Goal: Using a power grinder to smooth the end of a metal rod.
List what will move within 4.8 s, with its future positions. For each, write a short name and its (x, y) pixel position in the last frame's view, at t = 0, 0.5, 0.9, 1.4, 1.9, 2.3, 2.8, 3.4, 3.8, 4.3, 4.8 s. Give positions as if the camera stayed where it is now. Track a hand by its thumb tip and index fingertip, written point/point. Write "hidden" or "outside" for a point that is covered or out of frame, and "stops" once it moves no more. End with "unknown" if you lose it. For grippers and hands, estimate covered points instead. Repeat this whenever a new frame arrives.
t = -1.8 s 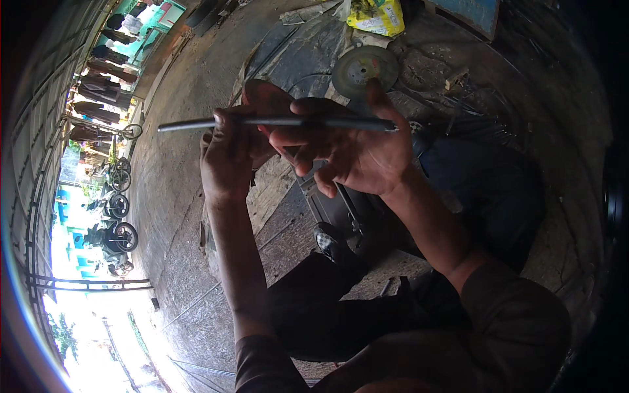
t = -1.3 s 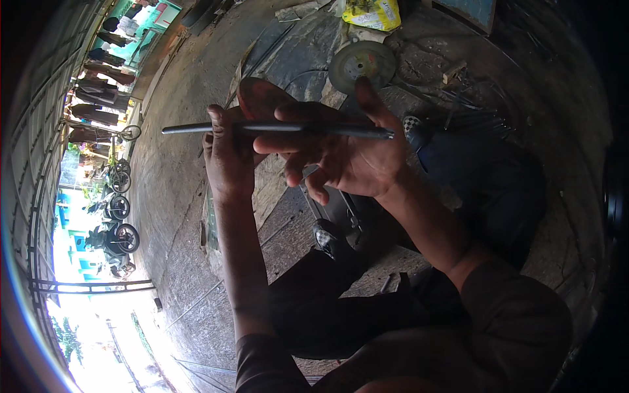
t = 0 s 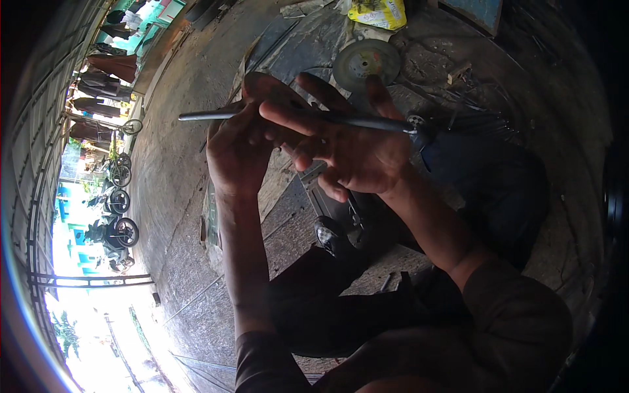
short grey metal rod: (297, 117) (297, 119) (300, 120) (301, 115) (300, 113) (298, 110) (294, 126) (284, 129) (327, 106) (472, 79) (484, 123)
left hand: (241, 109)/(258, 104) (240, 104)/(268, 106) (235, 106)/(265, 97) (233, 102)/(263, 99) (243, 112)/(265, 90) (252, 107)/(271, 91) (246, 103)/(268, 94) (260, 96)/(274, 92) (324, 89)/(322, 99) (442, 90)/(431, 70) (448, 125)/(437, 111)

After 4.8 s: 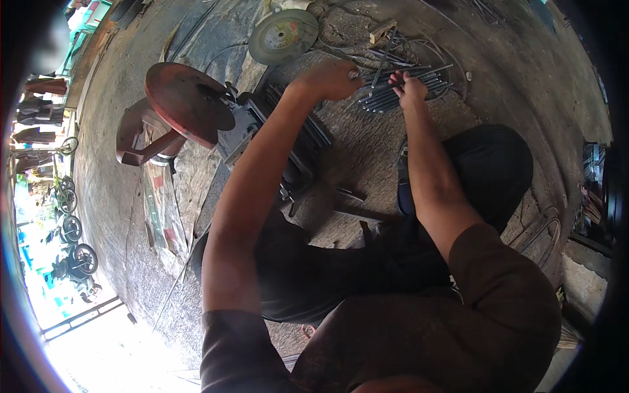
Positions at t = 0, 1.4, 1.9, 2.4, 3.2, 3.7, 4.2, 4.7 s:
short grey metal rod: hidden hidden (267, 103) (126, 216) (157, 191) (156, 195) stops
left hand: (363, 83)/(351, 70) (315, 121)/(310, 113) (257, 108)/(254, 85) (155, 209)/(181, 188) (150, 204)/(173, 197) (149, 202)/(172, 200) (150, 202)/(171, 199) (158, 200)/(174, 198)
right hand: (405, 72)/(397, 72) (318, 147)/(320, 138) (264, 77)/(271, 68) unknown

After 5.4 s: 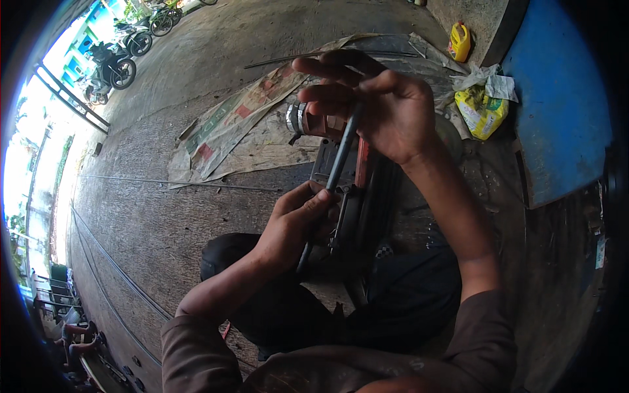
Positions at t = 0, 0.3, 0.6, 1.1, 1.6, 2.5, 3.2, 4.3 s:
short grey metal rod: (330, 189) (329, 190) (329, 191) (322, 188) (321, 189) (327, 183) (270, 171) (282, 155)
left hand: (323, 190)/(332, 202) (323, 191)/(332, 203) (323, 190)/(334, 202) (315, 185)/(330, 199) (315, 185)/(330, 198) (330, 212)/(332, 196) (282, 170)/(277, 168) (248, 162)/(265, 138)
right hand: (376, 73)/(318, 59) (380, 93)/(322, 59) (385, 94)/(319, 57) (373, 93)/(321, 75) (357, 93)/(324, 78) (355, 90)/(341, 74) (382, 68)/(336, 75) (403, 60)/(326, 62)

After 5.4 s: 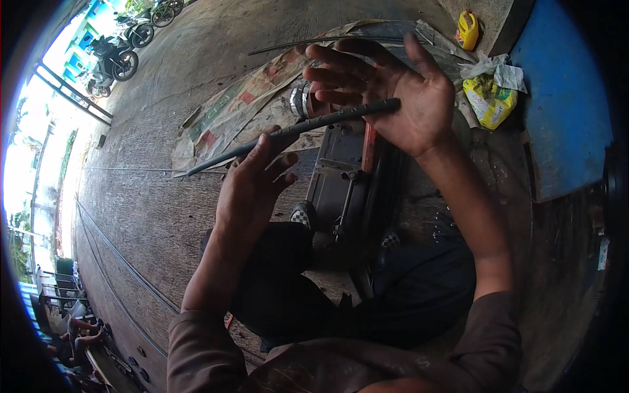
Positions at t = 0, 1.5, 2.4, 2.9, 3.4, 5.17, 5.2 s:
short grey metal rod: (291, 131) (295, 135) (288, 129) (309, 122) (304, 120) (320, 121) (320, 118)
left hand: (261, 138)/(277, 130) (273, 149)/(288, 132) (270, 137)/(286, 124) (285, 129)/(295, 115) (294, 121)/(303, 114) (326, 122)/(336, 114) (323, 120)/(334, 111)
right hand: (415, 35)/(339, 41) (417, 36)/(352, 42) (411, 45)/(348, 56) (433, 51)/(374, 53) (425, 54)/(375, 59) (413, 66)/(378, 75) (412, 65)/(378, 74)

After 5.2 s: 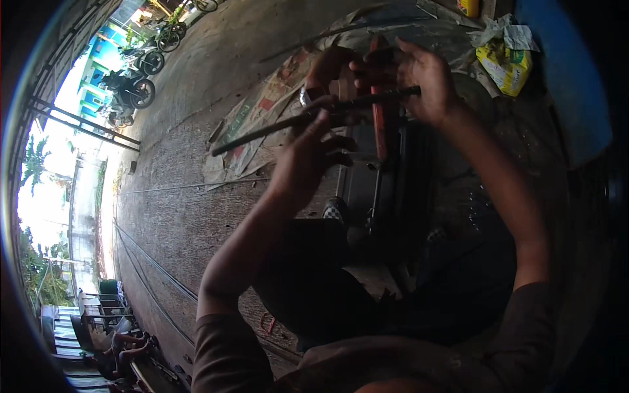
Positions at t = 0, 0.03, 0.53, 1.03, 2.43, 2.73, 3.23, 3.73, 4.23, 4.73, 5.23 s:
short grey metal rod: (314, 115) (313, 112) (289, 100) (331, 142) (369, 175) (359, 157) (299, 143) (283, 115) (292, 127) (300, 124) (307, 126)
left hand: (319, 115)/(330, 105) (314, 113)/(328, 101) (286, 102)/(299, 89) (342, 175)/(351, 177) (363, 208)/(356, 203) (359, 188)/(356, 187) (291, 115)/(302, 132) (244, 109)/(268, 124) (249, 109)/(267, 138) (263, 108)/(279, 131) (287, 123)/(294, 134)
right hand: (397, 36)/(365, 55) (397, 36)/(364, 54) (395, 34)/(362, 50) (398, 31)/(356, 54) (424, 8)/(351, 35) (421, 7)/(356, 27) (415, 16)/(362, 38) (423, 18)/(352, 41) (425, 20)/(342, 38) (422, 18)/(344, 38) (417, 22)/(361, 37)

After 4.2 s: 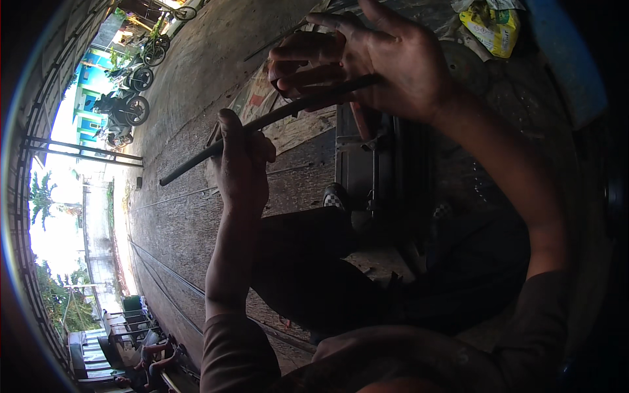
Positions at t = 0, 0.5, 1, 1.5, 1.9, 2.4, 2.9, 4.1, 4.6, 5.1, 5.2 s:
short grey metal rod: (265, 120) (274, 116) (281, 117) (278, 121) (271, 115) (263, 111) (263, 108) (301, 90) (307, 99) (370, 83) (375, 70)
left hand: (219, 111)/(244, 135) (233, 107)/(254, 126) (259, 117)/(269, 127) (272, 121)/(273, 128) (255, 119)/(253, 126) (241, 116)/(241, 127) (242, 115)/(242, 120) (271, 100)/(302, 90) (302, 121)/(317, 92) (350, 207)/(375, 177) (303, 137)/(330, 124)
right hand: outside/(299, 21) outside/(301, 21) outside/(312, 16) outside/(312, 21) (368, 21)/(340, 42) (377, 50)/(355, 48) (369, 50)/(357, 40) (320, 78)/(304, 66) (330, 76)/(319, 79) (365, 43)/(357, 58) (366, 47)/(357, 63)

